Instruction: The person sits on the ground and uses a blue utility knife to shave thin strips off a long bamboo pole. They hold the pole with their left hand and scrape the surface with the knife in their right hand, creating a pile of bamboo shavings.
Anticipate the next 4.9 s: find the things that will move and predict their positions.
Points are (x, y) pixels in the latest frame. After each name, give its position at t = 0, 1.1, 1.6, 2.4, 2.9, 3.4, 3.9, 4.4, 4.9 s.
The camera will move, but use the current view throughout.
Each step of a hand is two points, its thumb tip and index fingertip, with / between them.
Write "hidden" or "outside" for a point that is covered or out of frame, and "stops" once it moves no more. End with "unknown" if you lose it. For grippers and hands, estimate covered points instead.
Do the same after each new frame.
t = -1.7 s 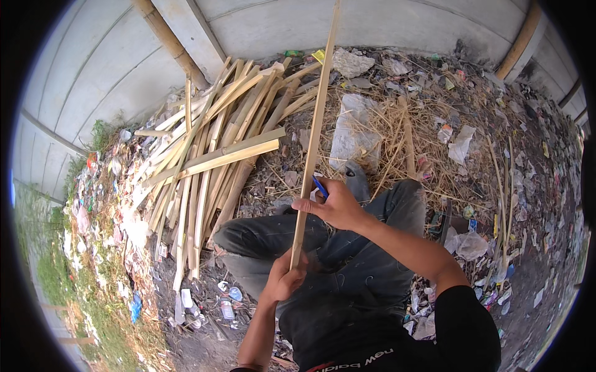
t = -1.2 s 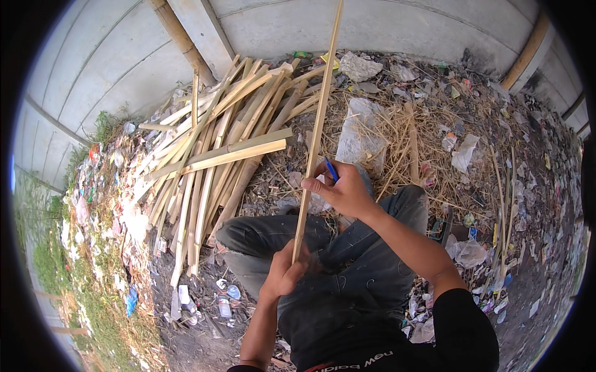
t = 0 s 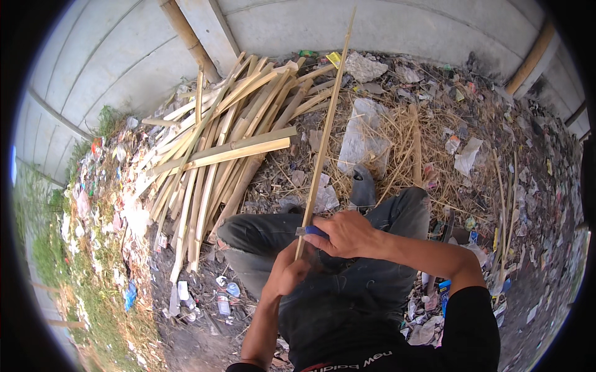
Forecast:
long flat bamboo strip: (327, 130) (355, 156) (370, 156) (372, 157) (384, 161) (374, 142) (373, 140) (358, 126) (334, 119)
blue utility knife: (316, 232) (395, 113) (424, 105) (425, 103) (463, 100) (413, 130) (397, 127) (357, 167) (315, 239)
left hand: (307, 266)/(311, 251) (276, 298)/(281, 289) (268, 306)/(271, 298) (267, 310)/(271, 301) (266, 310)/(268, 302) (272, 302)/(275, 294) (292, 298)/(293, 288) (314, 261)/(314, 263) (307, 241)/(306, 241)
right hand: (309, 229)/(322, 221) (383, 111)/(390, 121) (412, 99)/(414, 104) (413, 98)/(418, 91) (451, 80)/(445, 91) (418, 96)/(399, 100) (376, 118)/(372, 116) (326, 195)/(337, 150) (311, 245)/(325, 237)

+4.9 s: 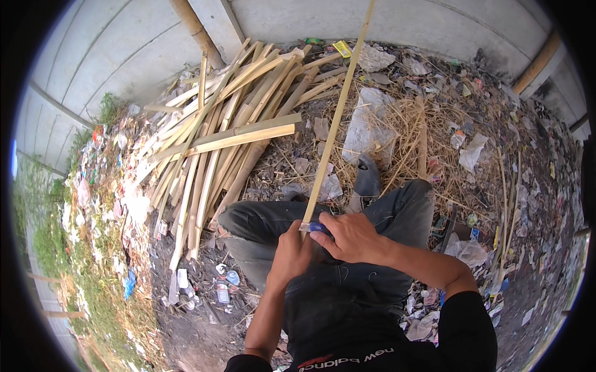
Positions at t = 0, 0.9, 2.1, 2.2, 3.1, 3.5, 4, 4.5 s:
long flat bamboo strip: (340, 107) (338, 111) (353, 129) (351, 129) (381, 159) (370, 145) (344, 116) (316, 111)
blue utility knife: (318, 228) (320, 214) (337, 204) (332, 210) (422, 144) (397, 127) (338, 182) (325, 188)
left hand: (310, 230)/(309, 230) (310, 230)/(306, 231) (310, 248)/(303, 249) (306, 250)/(300, 251) (289, 284)/(282, 284) (293, 277)/(287, 277) (306, 257)/(309, 265) (302, 255)/(312, 260)
right hand: (314, 235)/(328, 226) (315, 221)/(332, 214) (331, 209)/(342, 201) (330, 207)/(341, 200) (421, 103)/(414, 121) (384, 118)/(388, 136) (311, 199)/(319, 185) (296, 204)/(311, 189)

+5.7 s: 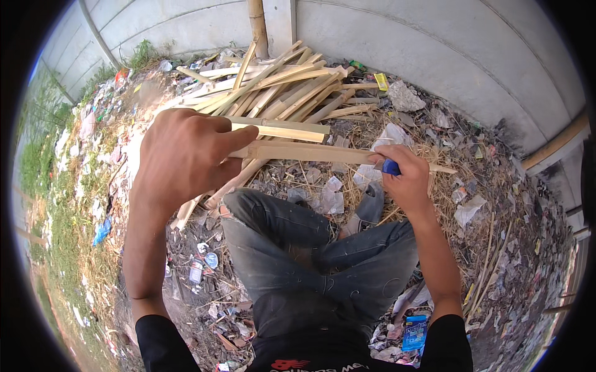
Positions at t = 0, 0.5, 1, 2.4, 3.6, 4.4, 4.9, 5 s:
long flat bamboo strip: (340, 155) (398, 67) (391, 37) (374, 58) (402, 71) (381, 72) (363, 81) (358, 82)
blue utility knife: (390, 167) (411, 118) (451, 49) (427, 58) (449, 36) (380, 109) (375, 107) (369, 105)
right hand: (381, 161)/(378, 142) (397, 100)/(400, 86) (426, 36)/(431, 33) (423, 65)/(424, 67) (435, 36)/(445, 50) (374, 113)/(389, 118) (366, 106)/(379, 113) (362, 107)/(375, 113)

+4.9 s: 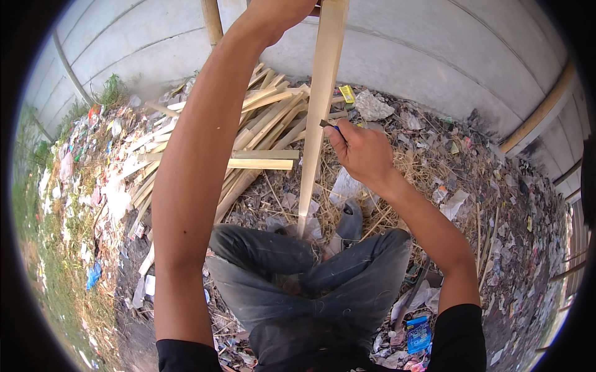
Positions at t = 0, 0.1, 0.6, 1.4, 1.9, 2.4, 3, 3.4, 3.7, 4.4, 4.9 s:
long flat bamboo strip: (319, 107) (314, 108) (316, 105) (302, 113) (293, 114) (290, 114) (278, 112) (280, 113) (279, 116) (271, 119) (276, 118)
blue utility knife: (335, 129) (330, 128) (320, 172) (311, 156) (307, 208) (305, 184) (308, 193) (297, 153) (300, 159) (305, 231) (305, 210)
right hand: (326, 130)/(341, 135) (322, 132)/(337, 135) (316, 176)/(327, 176) (310, 160)/(322, 162) (304, 208)/(314, 208) (300, 187)/(311, 188) (299, 194)/(309, 195) (295, 156)/(308, 154) (293, 161)/(307, 162) (301, 229)/(309, 225) (293, 217)/(302, 210)

